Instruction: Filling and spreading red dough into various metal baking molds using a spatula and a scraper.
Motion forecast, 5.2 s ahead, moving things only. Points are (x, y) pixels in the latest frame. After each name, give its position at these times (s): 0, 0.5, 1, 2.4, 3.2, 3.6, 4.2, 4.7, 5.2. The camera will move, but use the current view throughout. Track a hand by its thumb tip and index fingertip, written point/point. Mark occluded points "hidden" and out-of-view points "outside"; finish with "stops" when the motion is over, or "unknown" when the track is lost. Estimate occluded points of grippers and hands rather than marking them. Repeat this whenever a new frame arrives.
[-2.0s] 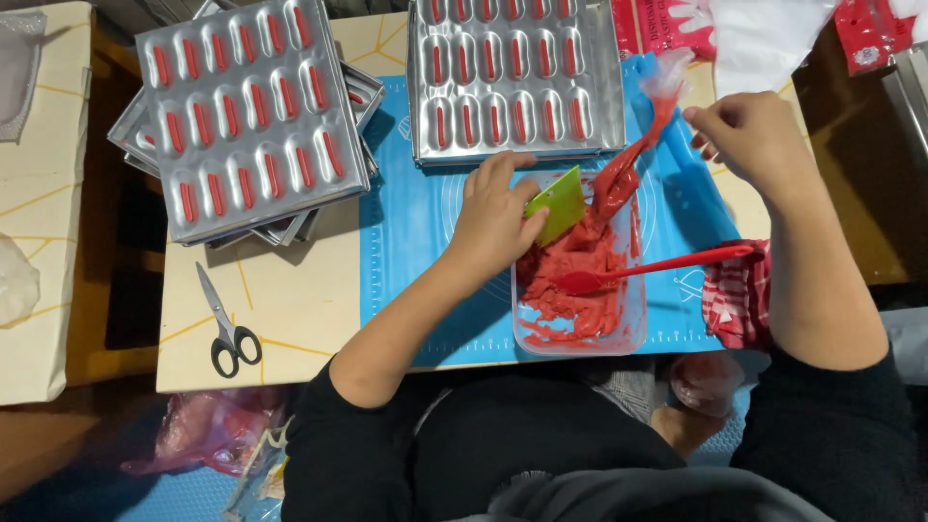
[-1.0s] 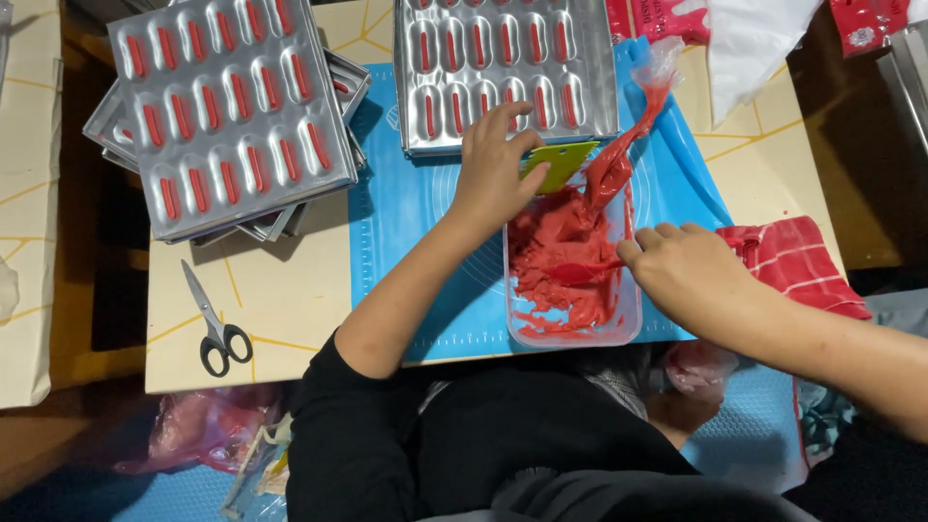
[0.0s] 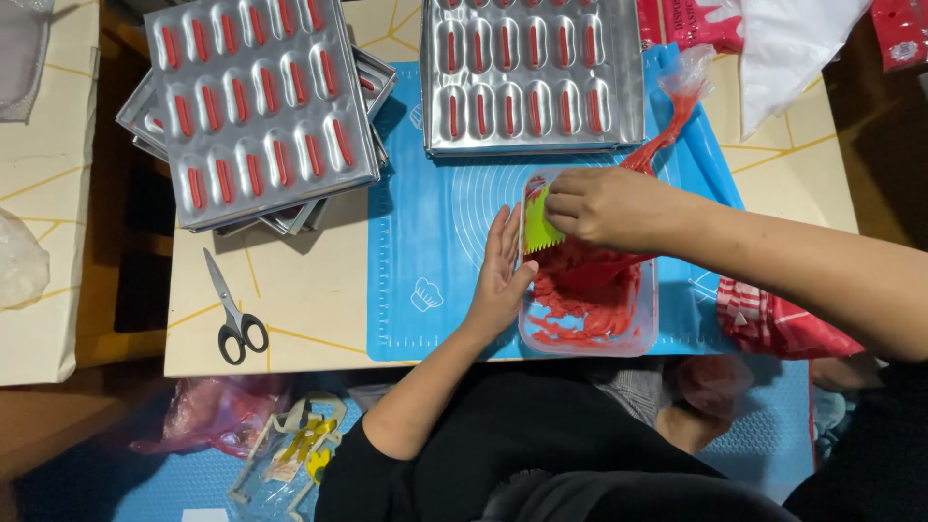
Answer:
green serrated dough scraper: (542, 225) (560, 250) (590, 198) (555, 237) (574, 240) (569, 194) (558, 247) (560, 234) (561, 241)
left hand: (540, 264)/(508, 206) (526, 259)/(490, 210) (549, 262)/(520, 196) (530, 305)/(512, 254) (532, 306)/(516, 256) (543, 276)/(528, 207) (541, 264)/(529, 200) (543, 276)/(535, 196) (542, 279)/(532, 197)
right hand: (555, 213)/(562, 218) (601, 265)/(592, 268) (628, 210)/(610, 199) (565, 247)/(565, 248) (592, 249)/(569, 245) (591, 209)/(577, 199) (579, 255)/(559, 254) (580, 233)/(563, 235) (587, 237)/(560, 245)

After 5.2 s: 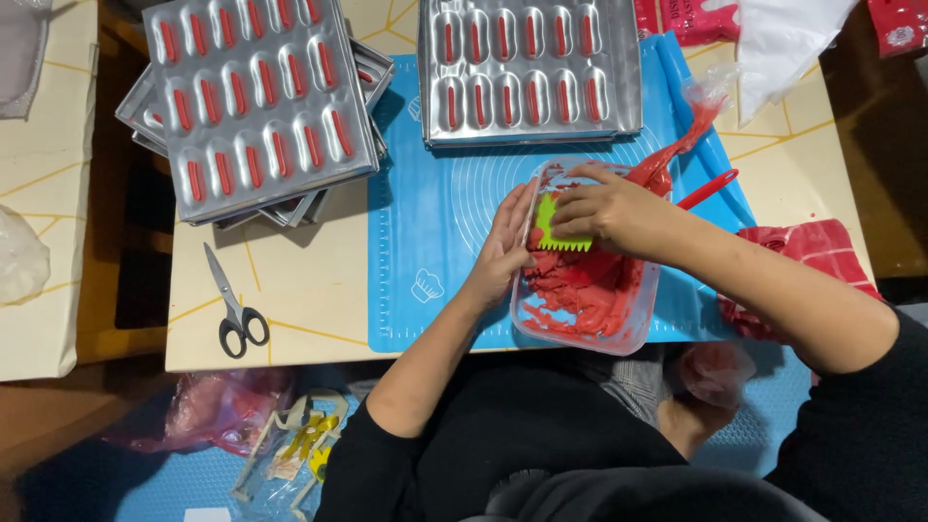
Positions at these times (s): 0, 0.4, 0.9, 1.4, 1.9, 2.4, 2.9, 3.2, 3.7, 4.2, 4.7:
green serrated dough scraper: (557, 226) (565, 245) (553, 242) (574, 176) (567, 240) (595, 187) (598, 161) (596, 164) (609, 168) (602, 167) (582, 306)
red silicone spatula: (682, 204) (682, 204) (682, 204) (682, 204) (682, 204) (652, 220) (657, 251) (617, 232) (647, 266) (614, 269) (645, 213)
left hand: (538, 264)/(527, 182) (536, 264)/(524, 183) (531, 263)/(521, 186) (531, 266)/(520, 187) (548, 264)/(530, 182) (575, 192)/(578, 175) (571, 164)/(583, 149) (570, 165)/(583, 148) (589, 170)/(591, 150) (583, 171)/(583, 153) (546, 312)/(564, 310)
right hand: (583, 222)/(556, 229) (594, 245)/(571, 253) (564, 236)/(561, 234) (590, 169)/(593, 157) (593, 226)/(590, 225) (699, 175)/(716, 157) (668, 267)/(672, 254) (605, 232)/(606, 227) (656, 281)/(663, 274) (625, 272)/(627, 268) (658, 227)/(669, 225)

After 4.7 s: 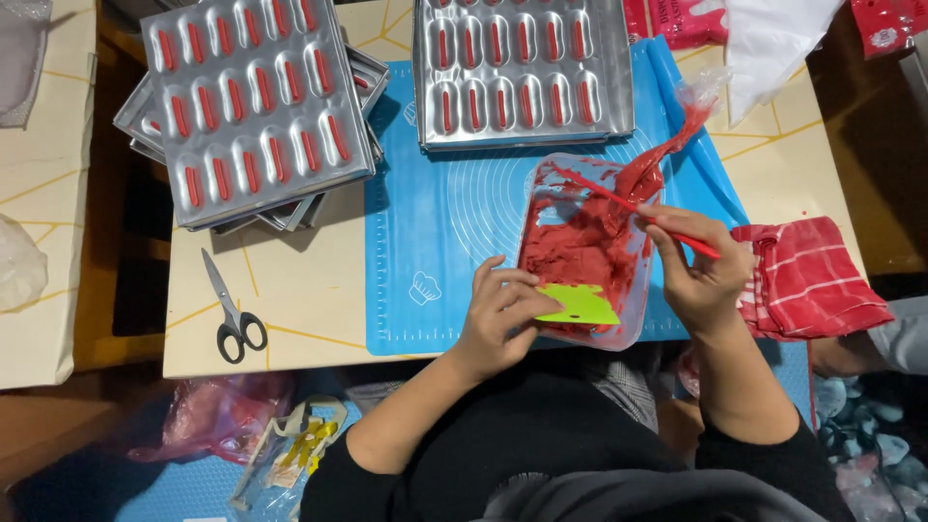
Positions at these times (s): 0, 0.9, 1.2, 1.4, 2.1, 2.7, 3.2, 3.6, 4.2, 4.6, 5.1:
green serrated dough scraper: (577, 304) (578, 309) (583, 319) (588, 324) (583, 319) (575, 301) (545, 248) (550, 232) (553, 236) (560, 221) (560, 217)
red silicone spatula: (632, 206) (598, 225) (669, 270) (644, 294) (655, 286) (696, 282) (716, 257) (700, 263) (672, 284) (680, 274) (641, 256)
left hand: (542, 312)/(559, 309) (551, 322)/(568, 324) (556, 333)/(571, 330) (565, 334)/(577, 334) (556, 333)/(569, 330) (543, 308)/(558, 305) (527, 264)/(524, 261) (531, 247)/(528, 244) (538, 248)/(531, 248) (543, 233)/(538, 231) (542, 233)/(541, 231)
right hand: (650, 225)/(661, 223) (602, 226)/(609, 225) (708, 297)/(711, 280) (664, 323)/(662, 304) (681, 304)/(694, 299) (742, 293)/(764, 285) (779, 246)/(815, 254) (769, 265)/(802, 276) (714, 294)/(743, 297) (712, 282)/(733, 276) (653, 267)/(664, 254)

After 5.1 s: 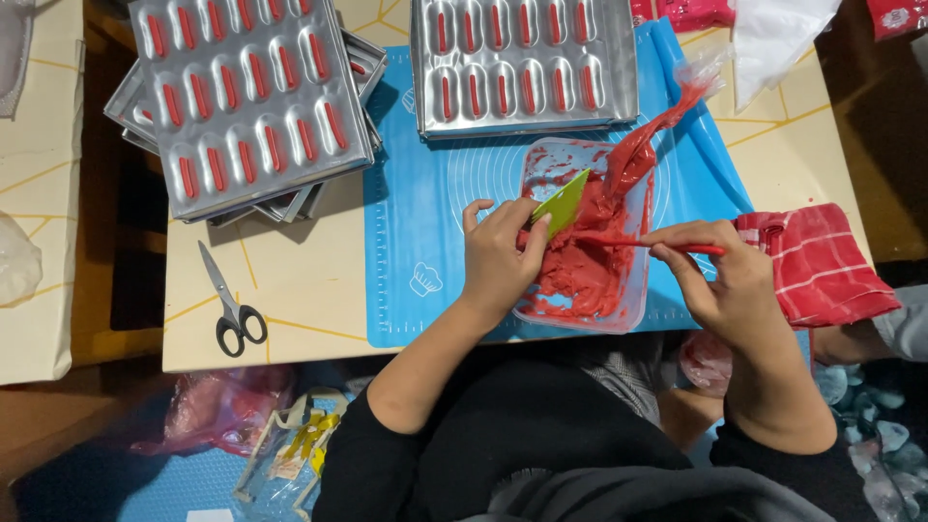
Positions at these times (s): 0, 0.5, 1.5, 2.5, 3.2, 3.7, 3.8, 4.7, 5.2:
green serrated dough scraper: (563, 203) (553, 205) (546, 206) (561, 197) (585, 156) (576, 152) (574, 152) (575, 147) (579, 143)
red silicone spatula: (645, 242) (680, 241) (679, 221) (665, 255) (631, 236) (616, 185) (589, 187) (576, 202) (614, 196)
left hand: (544, 220)/(543, 218) (537, 216)/(534, 215) (526, 208)/(520, 213) (536, 201)/(531, 205) (562, 156)/(562, 145) (558, 150)/(561, 133) (556, 149)/(561, 125) (557, 143)/(564, 126) (552, 140)/(565, 131)
right hand: (658, 253)/(669, 239) (719, 235)/(727, 233) (744, 213)/(757, 210) (712, 253)/(728, 249) (653, 254)/(653, 247) (644, 183)/(637, 186) (628, 193)/(622, 197) (586, 218)/(591, 219) (659, 200)/(629, 185)

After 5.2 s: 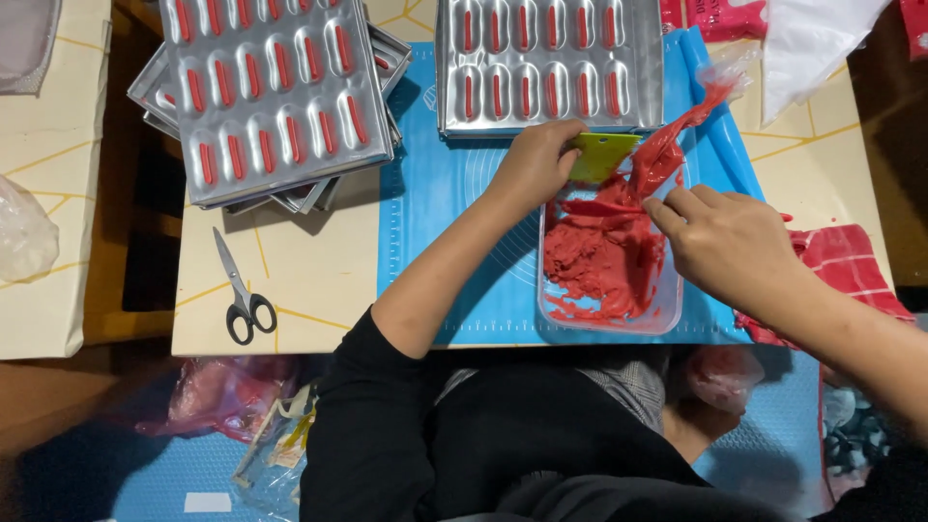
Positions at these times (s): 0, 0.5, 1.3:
green serrated dough scraper: (602, 155) (591, 162) (587, 169)
red silicone spatula: (635, 212) (580, 200) (566, 265)
clear plastic container of red dough: (610, 239) (602, 248) (582, 259)
right hand: (682, 218)/(652, 202) (620, 195)/(618, 199) (614, 286)/(580, 271)

